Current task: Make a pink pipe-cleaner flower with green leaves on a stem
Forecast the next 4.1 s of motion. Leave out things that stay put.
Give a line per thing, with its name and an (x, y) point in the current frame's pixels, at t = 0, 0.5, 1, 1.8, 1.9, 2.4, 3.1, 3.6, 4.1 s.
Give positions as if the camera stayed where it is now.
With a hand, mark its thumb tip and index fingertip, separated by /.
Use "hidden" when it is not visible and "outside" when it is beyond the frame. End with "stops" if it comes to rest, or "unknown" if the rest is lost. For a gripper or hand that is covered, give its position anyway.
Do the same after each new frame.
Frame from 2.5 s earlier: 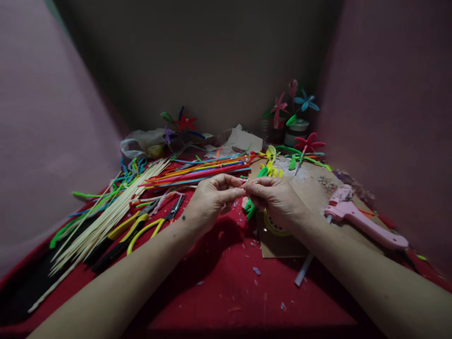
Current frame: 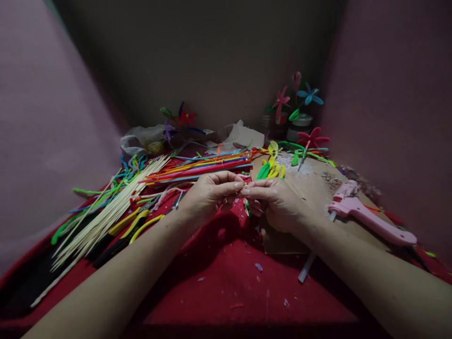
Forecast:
left hand: (245, 185)/(242, 186) (247, 188)/(247, 185) (245, 186)/(246, 189) (244, 192)/(242, 193) (244, 190)/(241, 193) (243, 194)/(241, 195) (242, 186)/(238, 192) (243, 185)/(238, 188) (244, 187)/(241, 192)
right hand: (242, 194)/(245, 198) (243, 195)/(247, 201) (241, 197)/(243, 202) (241, 196)/(247, 204) (241, 196)/(245, 204) (240, 200)/(241, 207) (238, 201)/(242, 208) (240, 197)/(241, 201) (241, 197)/(247, 201)

